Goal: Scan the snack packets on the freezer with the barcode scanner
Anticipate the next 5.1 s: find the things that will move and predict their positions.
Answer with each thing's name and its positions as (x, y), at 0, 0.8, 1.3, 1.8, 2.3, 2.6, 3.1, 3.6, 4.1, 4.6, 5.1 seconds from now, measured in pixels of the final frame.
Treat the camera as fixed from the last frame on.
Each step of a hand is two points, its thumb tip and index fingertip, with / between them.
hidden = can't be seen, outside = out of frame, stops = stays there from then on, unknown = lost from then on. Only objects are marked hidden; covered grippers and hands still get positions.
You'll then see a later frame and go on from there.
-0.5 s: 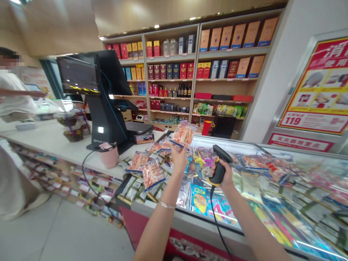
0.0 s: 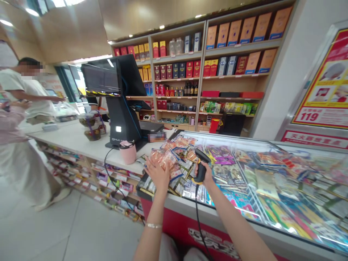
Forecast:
black and yellow barcode scanner: (201, 165) (202, 165) (203, 164) (207, 164) (282, 168) (319, 179) (311, 181) (315, 182) (300, 175) (247, 163) (243, 167)
clear packet of orange snacks with blue edges: (162, 159) (171, 153) (173, 151) stops
clear packet of orange snacks with blue edges: (268, 161) (268, 161) (268, 161) (268, 161) (268, 161) (268, 161) (268, 161) (269, 158) (229, 150) (210, 141) (209, 140)
left hand: (166, 161)/(152, 155) (175, 150)/(172, 147) (174, 148)/(170, 144) (173, 147)/(171, 144) (195, 144)/(194, 139) (231, 153)/(230, 147) (271, 165)/(262, 156) (267, 166)/(262, 160) (226, 155)/(226, 148) (211, 152)/(214, 151) (210, 153)/(215, 150)
right hand: (201, 162)/(198, 164) (202, 161)/(199, 162) (203, 160)/(201, 161) (208, 160)/(205, 161) (281, 164)/(274, 163) (318, 174)/(313, 176) (311, 175)/(308, 179) (311, 176)/(308, 178) (297, 168)/(294, 169) (242, 160)/(242, 165) (237, 166)/(236, 168)

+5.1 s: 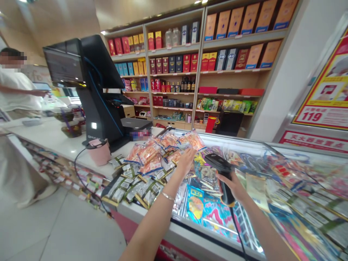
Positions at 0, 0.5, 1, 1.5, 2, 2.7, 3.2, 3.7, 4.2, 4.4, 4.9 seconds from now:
black and yellow barcode scanner: (223, 176) (226, 175) (228, 177) (207, 166) (184, 171) (201, 171) (280, 203) outside outside outside (250, 174)
clear packet of orange snacks with blue edges: (193, 141) (197, 142) (198, 143) (162, 133) (148, 156) (150, 155) (147, 154) stops
small green and white snack packet: hidden hidden hidden hidden hidden hidden (304, 209) (304, 209) (309, 202) (297, 204) (193, 149)
left hand: (192, 157)/(198, 153) (194, 156)/(198, 156) (194, 157)/(198, 156) (163, 147)/(166, 144) (159, 174)/(161, 165) (157, 171)/(158, 162) (258, 182)/(257, 173) (307, 214)/(295, 193) (287, 204)/(294, 207) (276, 196)/(285, 197) (191, 155)/(197, 152)
right hand: (216, 175)/(217, 177) (219, 174)/(219, 176) (221, 172)/(220, 173) (205, 161)/(203, 161) (185, 165)/(181, 167) (201, 165)/(198, 167) unknown

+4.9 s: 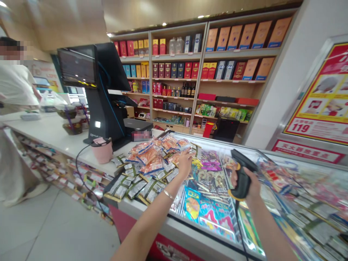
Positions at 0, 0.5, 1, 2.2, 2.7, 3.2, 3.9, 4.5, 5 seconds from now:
black and yellow barcode scanner: (243, 175) (214, 175) (215, 176) (211, 179) (212, 179) (211, 178) (183, 190) (186, 189) (186, 189)
small green and white snack packet: (194, 151) (195, 148) (191, 150) hidden hidden (187, 148) (112, 180) (120, 176) (119, 177)
right hand: (242, 169)/(236, 170) (213, 169)/(209, 171) (214, 169)/(209, 170) (209, 171)/(204, 174) (210, 171)/(205, 174) (209, 171)/(205, 173) (183, 183)/(181, 185) stops

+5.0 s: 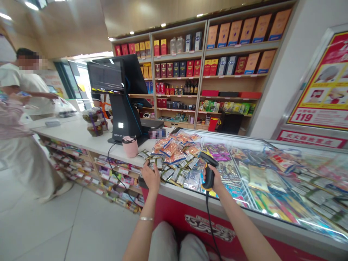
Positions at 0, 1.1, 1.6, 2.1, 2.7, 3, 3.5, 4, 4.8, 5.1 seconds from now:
black and yellow barcode scanner: (209, 170) outside outside (342, 198) (236, 161) (235, 163) (236, 162) (234, 154) (213, 159) (212, 159)
small green and white snack packet: hidden (284, 174) (287, 175) (270, 167) (217, 143) (217, 143) (215, 142) (199, 131) hidden hidden
left hand: (154, 165)/(148, 161) (273, 170)/(268, 162) (310, 194)/(294, 189) (261, 170)/(264, 170) (211, 148)/(212, 149) (211, 149)/(212, 149) (209, 149)/(210, 149) (195, 138)/(195, 137) (187, 149)/(185, 145) (188, 149)/(185, 145)
right hand: (209, 165)/(206, 169) outside/(344, 197) outside/(347, 200) (347, 189)/(337, 192) (234, 155)/(231, 158) (231, 157)/(229, 160) (234, 156)/(231, 159) (234, 148)/(230, 150) (212, 153)/(209, 156) (212, 154)/(209, 156)

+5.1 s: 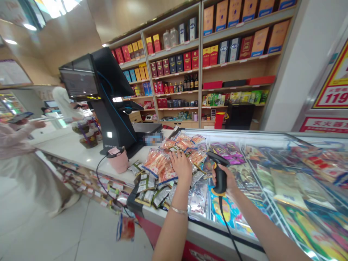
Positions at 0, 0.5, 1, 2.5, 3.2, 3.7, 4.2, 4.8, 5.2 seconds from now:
black and yellow barcode scanner: (220, 173) (219, 173) (303, 184) outside (276, 179) (277, 179) (264, 183) outside outside
clear packet of orange snacks with blue edges: (325, 166) (325, 166) (325, 166) (272, 147) (213, 150) (209, 150) (186, 143) (203, 166) (203, 166)
left hand: (186, 158)/(184, 153) (186, 158)/(184, 154) (207, 151)/(205, 146) (299, 159)/(286, 146) (207, 146)/(215, 143) (210, 142)/(209, 139) (198, 140)/(194, 138) (273, 145)/(264, 140) outside
right hand: (218, 165)/(214, 168) (217, 165)/(214, 168) (303, 173)/(289, 173) outside (271, 169)/(263, 172) (273, 169)/(263, 171) (262, 173)/(251, 176) outside outside

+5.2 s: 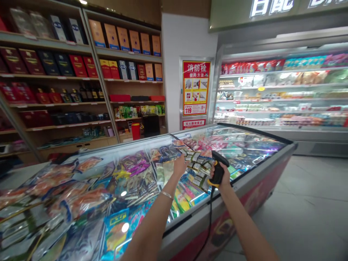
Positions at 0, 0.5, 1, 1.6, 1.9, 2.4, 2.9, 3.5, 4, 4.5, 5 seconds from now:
black and yellow barcode scanner: (218, 169) (216, 169) (217, 169) (147, 176) (145, 181) (145, 181) (140, 188) (215, 166) (216, 171) stops
small green and white snack packet: hidden (186, 153) (174, 160) (120, 167) (128, 162) (125, 162) hidden hidden hidden hidden hidden
small green and white snack packet: hidden hidden hidden hidden hidden hidden hidden hidden (190, 162) (186, 153) (187, 152)
left hand: (192, 162)/(186, 157) (190, 159)/(188, 158) (178, 164)/(174, 159) (118, 176)/(118, 165) (119, 175)/(110, 161) (115, 175)/(105, 160) (82, 178)/(78, 174) (177, 162)/(174, 158) (196, 166)/(189, 165) (187, 160)/(185, 157) (188, 158)/(185, 155)
right hand: (219, 163)/(215, 165) (218, 163)/(215, 166) (219, 163)/(215, 165) (144, 170)/(143, 174) (140, 177)/(140, 181) (141, 176)/(141, 179) (139, 178)/(136, 185) (214, 161)/(210, 163) (216, 163)/(213, 166) stops

